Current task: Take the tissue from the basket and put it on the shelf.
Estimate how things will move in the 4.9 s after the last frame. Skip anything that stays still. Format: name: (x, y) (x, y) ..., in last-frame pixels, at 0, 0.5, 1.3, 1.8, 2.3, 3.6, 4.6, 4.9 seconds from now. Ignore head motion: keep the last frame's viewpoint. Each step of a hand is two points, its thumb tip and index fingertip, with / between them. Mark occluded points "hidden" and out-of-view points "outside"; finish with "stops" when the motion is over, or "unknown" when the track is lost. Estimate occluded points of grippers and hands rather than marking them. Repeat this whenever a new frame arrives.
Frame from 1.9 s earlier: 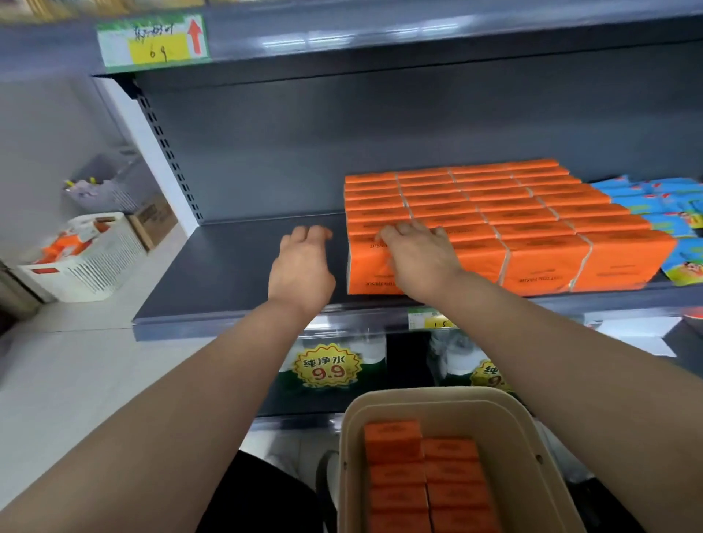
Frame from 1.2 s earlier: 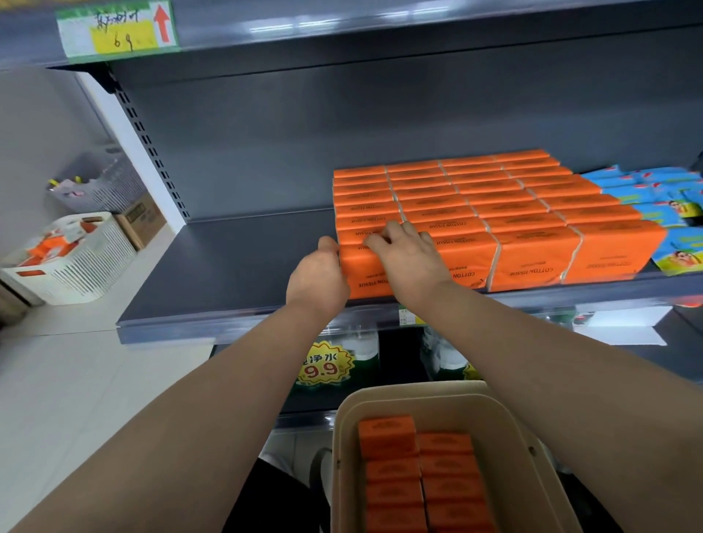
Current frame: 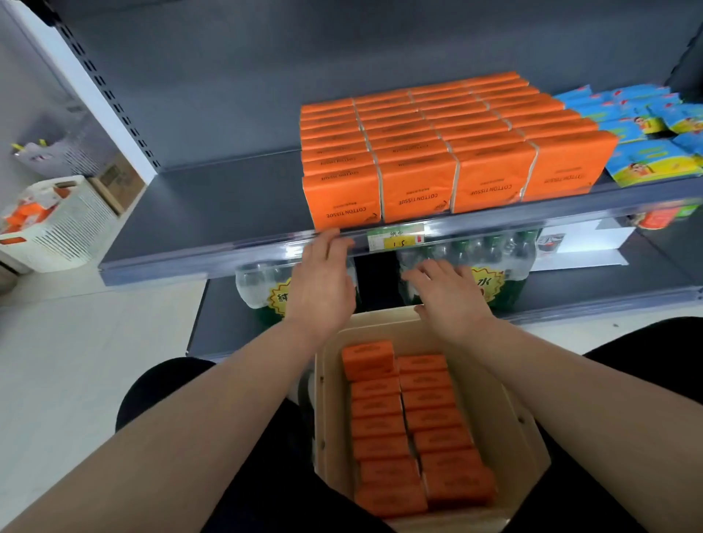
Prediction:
orange tissue pack: (391, 498) (391, 498) (393, 486) (390, 439) (359, 310) (274, 132) (270, 121) (268, 118)
orange tissue pack: (459, 486) (451, 475) (432, 413) (429, 398) (413, 284) (334, 86) (248, 123) (270, 138)
left hand: (338, 274)/(347, 238) (379, 421)/(381, 417) (387, 484)/(383, 461) (377, 438)/(379, 432) (349, 313)/(338, 302) (256, 129)/(256, 118) (222, 145)/(222, 119) (252, 150)/(253, 131)
right hand: (421, 299)/(403, 268) (450, 470)/(431, 437) (449, 419)/(436, 403) (447, 403)/(435, 387) (430, 295)/(420, 261) (354, 82)/(327, 45) (261, 115)/(241, 95) (271, 124)/(256, 104)

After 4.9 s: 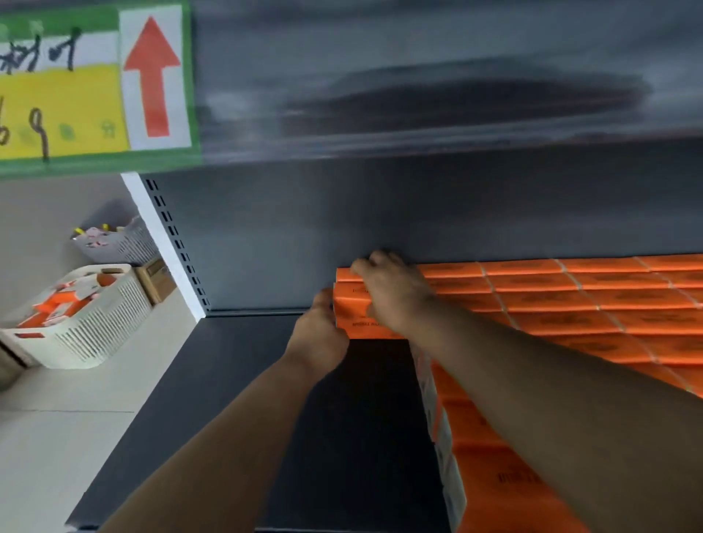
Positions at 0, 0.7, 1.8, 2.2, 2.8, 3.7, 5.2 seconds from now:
orange tissue pack: outside outside outside outside outside outside (383, 494)
orange tissue pack: outside outside outside outside outside outside (607, 435)
left hand: (338, 324)/(343, 296) (394, 391)/(384, 334) outside outside outside outside (328, 519)/(332, 461)
right hand: (371, 294)/(353, 265) (479, 410)/(463, 350) outside outside outside outside (677, 453)/(604, 327)

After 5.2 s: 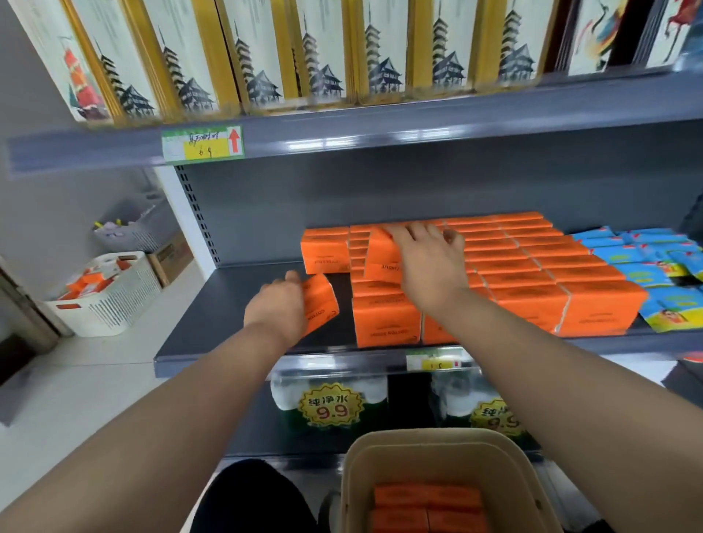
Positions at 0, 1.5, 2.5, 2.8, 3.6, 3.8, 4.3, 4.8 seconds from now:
orange tissue pack: (313, 303) hidden (323, 248) stops
orange tissue pack: (388, 257) (307, 270) (321, 272) stops
orange tissue pack: outside outside outside outside outside outside (459, 518) (454, 516)
left hand: (288, 307)/(290, 289) (287, 281)/(284, 267) (309, 300)/(308, 285) (349, 365)/(350, 343) outside/(408, 530) outside/(401, 519) (394, 532)/outside outside
right hand: (417, 265)/(388, 219) (317, 259)/(298, 247) (351, 288)/(347, 263) (416, 380)/(409, 351) outside/(458, 524) outside outside/(469, 516) outside/(466, 510)

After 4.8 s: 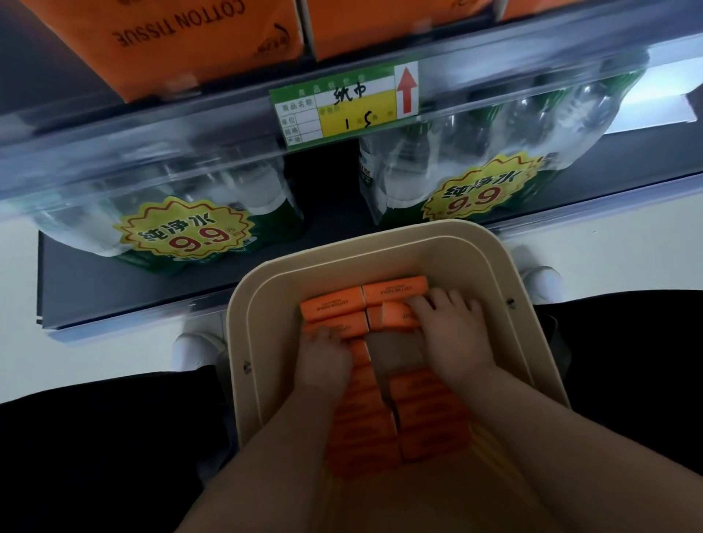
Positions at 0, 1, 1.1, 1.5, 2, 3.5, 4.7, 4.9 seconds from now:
orange tissue pack: (349, 354) (232, 288) (138, 244) outside outside outside stops
orange tissue pack: (398, 315) (367, 269) (315, 179) hidden outside outside outside outside
left hand: (339, 349)/(338, 345) (168, 350)/(163, 293) outside unknown
right hand: (425, 338)/(412, 311) (434, 288)/(377, 185) (431, 236)/(332, 25) unknown

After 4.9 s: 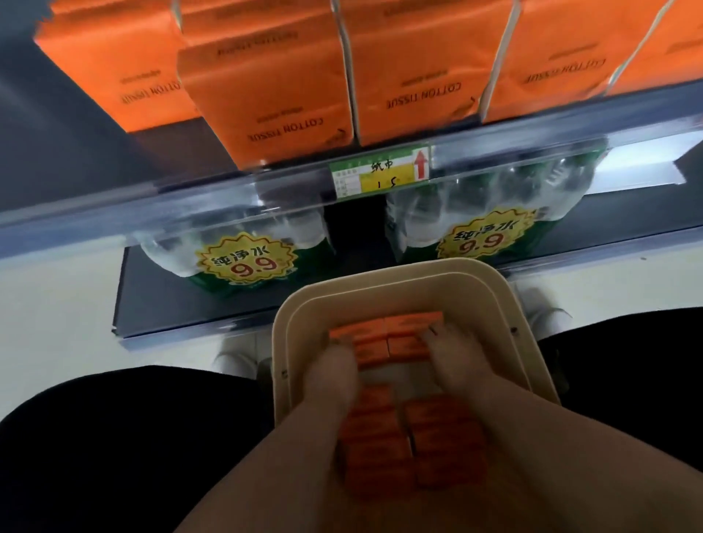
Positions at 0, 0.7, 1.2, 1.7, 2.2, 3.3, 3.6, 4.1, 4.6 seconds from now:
orange tissue pack: (368, 352) (366, 355) (375, 357) (361, 323) (225, 233) (76, 52) stops
orange tissue pack: (410, 347) (419, 360) (425, 360) (411, 329) (345, 189) (135, 126) (47, 94) (140, 133) (155, 134)
left hand: (358, 359)/(356, 347) (354, 354)/(355, 339) (362, 353)/(359, 346) (347, 355)/(338, 322) (187, 278)/(161, 218) outside outside (28, 149)/(20, 121) (99, 208)/(112, 142)
right hand: (434, 347)/(416, 327) (426, 398)/(433, 368) (431, 392)/(430, 360) (441, 352)/(421, 324) (403, 206)/(348, 113) (56, 89)/outside outside (118, 105)/(42, 38) (322, 264)/(287, 219)

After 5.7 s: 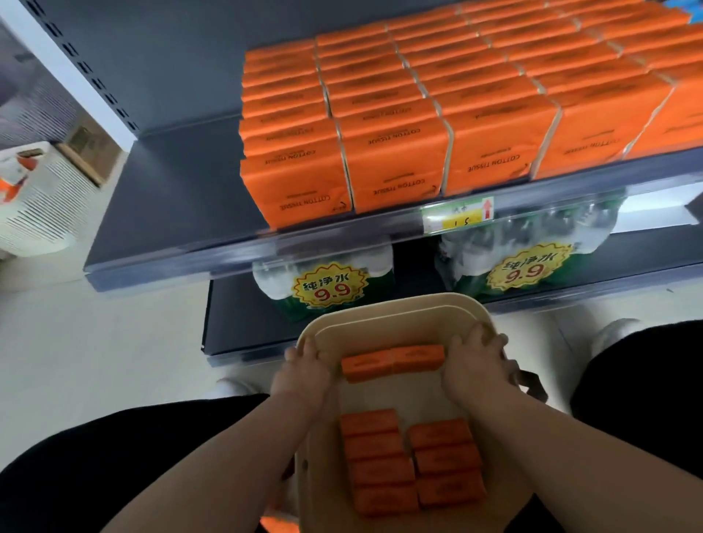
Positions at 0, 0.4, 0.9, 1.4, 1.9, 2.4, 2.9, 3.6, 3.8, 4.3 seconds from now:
orange tissue pack: (369, 422) (369, 422) (369, 422) (360, 426) (360, 418) (351, 370) (276, 278) (194, 165) (195, 114) (225, 82)
orange tissue pack: (440, 433) (440, 433) (407, 437) (404, 405) (405, 399) (386, 373) (361, 265) (263, 69) (257, 10) (283, 27)
beige plastic basket: (409, 418) (389, 424) (389, 424) (389, 424) (389, 424) (389, 424) (389, 424) (389, 424) (389, 424) hidden
left hand: (308, 375)/(317, 348) (295, 385)/(310, 362) (343, 413)/(340, 395) (340, 413)/(346, 404) (344, 411)/(347, 398) (341, 390)/(330, 368) (254, 303)/(239, 277) (164, 156)/(155, 146) (161, 106)/(165, 83) (190, 76)/(197, 46)
right hand: (458, 357)/(458, 344) (420, 391)/(402, 362) (422, 423)/(411, 415) (413, 403)/(407, 389) (414, 398)/(408, 381) (396, 376)/(396, 357) (387, 279)/(388, 238) (301, 59)/(259, 6) outside (302, 6)/outside

